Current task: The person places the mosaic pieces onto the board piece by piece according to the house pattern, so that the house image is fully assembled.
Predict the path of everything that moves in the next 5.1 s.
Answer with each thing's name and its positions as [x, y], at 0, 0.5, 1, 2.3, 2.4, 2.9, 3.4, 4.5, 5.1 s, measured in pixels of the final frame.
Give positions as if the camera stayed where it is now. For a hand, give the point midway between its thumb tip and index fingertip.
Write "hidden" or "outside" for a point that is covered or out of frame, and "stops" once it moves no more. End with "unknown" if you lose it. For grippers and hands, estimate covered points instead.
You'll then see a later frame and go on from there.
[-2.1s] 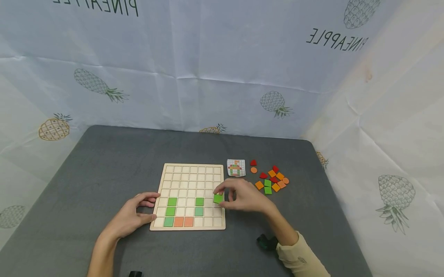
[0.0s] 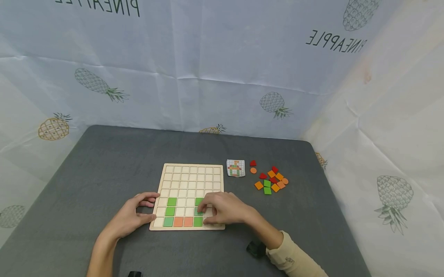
orange square tile: [259, 185] [259, 185] hidden [259, 186] [259, 186] [257, 184] [244, 180] [205, 179] [181, 188]
right hand: [200, 221] [215, 203] [233, 192] [259, 189] [258, 188] [255, 187] [242, 184] [200, 183] [176, 192]

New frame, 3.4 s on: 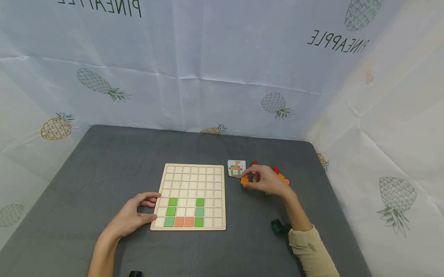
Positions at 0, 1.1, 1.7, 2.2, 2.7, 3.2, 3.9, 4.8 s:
orange square tile: [245, 181] [205, 179] [181, 188] [175, 191] stops
right hand: [243, 184] [201, 183] [177, 192] [171, 195] [173, 194] [172, 195] [183, 188] [213, 179]

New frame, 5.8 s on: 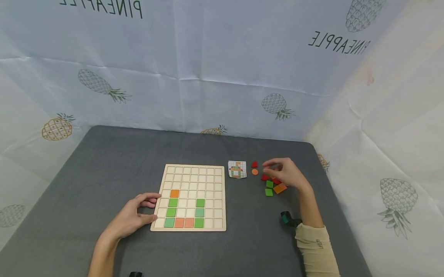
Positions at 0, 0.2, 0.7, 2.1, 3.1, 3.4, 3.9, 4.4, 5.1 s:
orange square tile: hidden hidden [273, 176] [271, 175] [245, 167] [233, 169] [212, 172] [194, 179] [183, 192]
right hand: [264, 171] [270, 173] [273, 176] [271, 177] [243, 170] [230, 172] [209, 176] [191, 183] [180, 195]

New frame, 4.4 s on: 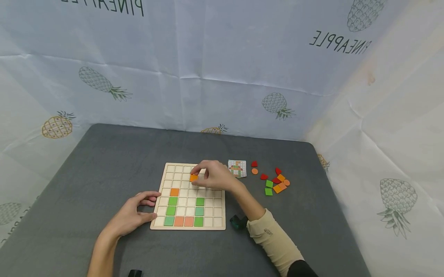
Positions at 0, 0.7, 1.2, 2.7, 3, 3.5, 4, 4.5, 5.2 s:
orange square tile: [194, 178] [183, 190] stops
right hand: [191, 182] [180, 194] [181, 194] [220, 178] [237, 176] [263, 177] [276, 186] [278, 191] [276, 192]

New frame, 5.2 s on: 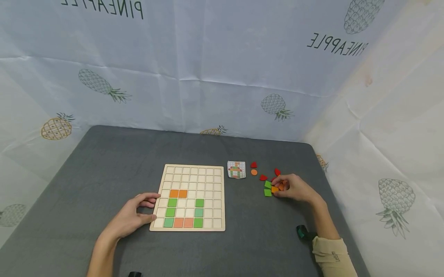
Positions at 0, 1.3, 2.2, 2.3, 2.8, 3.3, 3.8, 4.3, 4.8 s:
orange square tile: [275, 189] [224, 178] [193, 192] stops
right hand: [275, 193] [221, 181] [190, 196] [189, 197] [188, 196] [192, 194] [202, 189] [217, 186] [254, 179]

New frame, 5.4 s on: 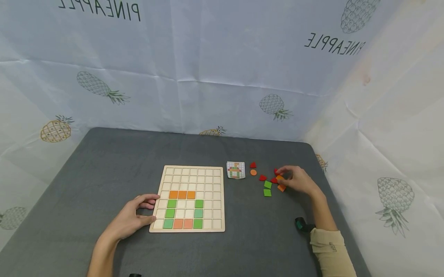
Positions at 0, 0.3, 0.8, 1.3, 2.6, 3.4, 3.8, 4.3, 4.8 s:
orange square tile: [280, 178] [280, 178] [276, 176] [253, 175] [200, 194] stops
right hand: [279, 179] [281, 180] [277, 178] [252, 178] [198, 198] [214, 189] [235, 180] [255, 178] [262, 180]

